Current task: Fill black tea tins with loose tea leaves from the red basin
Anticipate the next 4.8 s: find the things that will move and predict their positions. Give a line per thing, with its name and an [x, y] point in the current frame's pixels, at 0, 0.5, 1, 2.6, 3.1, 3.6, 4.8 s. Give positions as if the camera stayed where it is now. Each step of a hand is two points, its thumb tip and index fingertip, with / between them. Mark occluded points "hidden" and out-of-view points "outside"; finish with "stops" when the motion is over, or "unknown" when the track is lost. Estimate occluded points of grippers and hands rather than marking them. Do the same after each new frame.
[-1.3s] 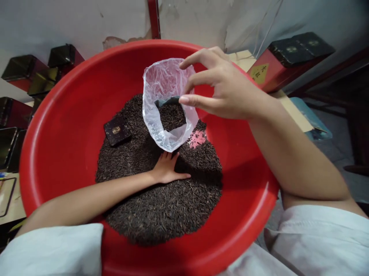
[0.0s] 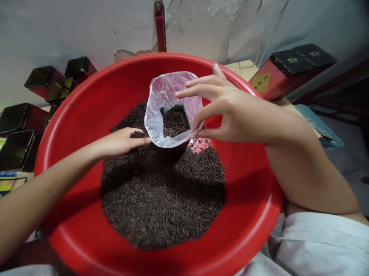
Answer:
translucent plastic liner bag: [173, 107] [175, 109] [175, 109] [175, 109] [179, 110] [178, 113] [173, 123]
handful of dark tea leaves: [138, 136] [131, 129] [129, 82] hidden hidden hidden hidden
left hand: [154, 140]/[152, 140] [140, 115]/[143, 119] [140, 56]/[152, 74] [136, 111]/[137, 101] [168, 130]/[169, 130] [175, 118]/[172, 108] [173, 116]/[172, 114]
right hand: [191, 134]/[195, 135] [188, 107]/[192, 112] [191, 92]/[192, 90] unknown

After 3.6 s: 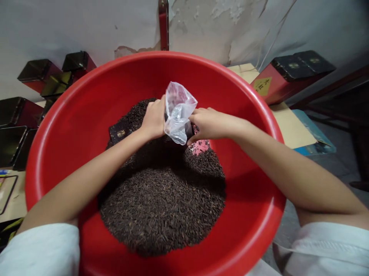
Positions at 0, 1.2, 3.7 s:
translucent plastic liner bag: [179, 113] [174, 123] [175, 126]
black square tin lid with gold emblem: [120, 132] [120, 132] [115, 124]
left hand: [177, 119]/[173, 108] [174, 117]/[173, 115] [124, 117]/[109, 118]

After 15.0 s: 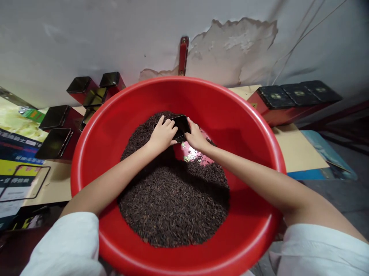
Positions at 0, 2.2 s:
red and black square tea tin: [179, 138] [172, 143]
black square tin lid with gold inside: [179, 126] [144, 127]
left hand: [174, 140]/[175, 131] [177, 140]/[176, 142]

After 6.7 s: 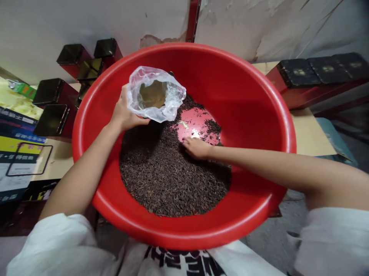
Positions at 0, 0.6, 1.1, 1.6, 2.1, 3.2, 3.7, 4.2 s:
red and black square tea tin: [151, 103] [134, 90] [138, 90] [158, 115] [159, 136] [151, 124] hidden hidden
translucent plastic liner bag: [156, 94] [127, 73] [142, 73] [168, 112] [163, 133] [153, 112] [151, 112] [150, 113]
handful of dark tea leaves: hidden hidden hidden [162, 159] [166, 173] [157, 113] hidden hidden
left hand: [151, 119]/[138, 88] [138, 107]/[124, 89] [145, 108]/[126, 80] [154, 130]/[147, 98] [153, 140]/[157, 116] [150, 134]/[151, 105] unknown
right hand: [185, 149]/[183, 147] [163, 99]/[174, 93] [151, 145]/[153, 133] [162, 171]/[152, 158] [167, 194]/[159, 176] [159, 118]/[154, 110] [177, 127]/[178, 117] [163, 121]/[162, 121]

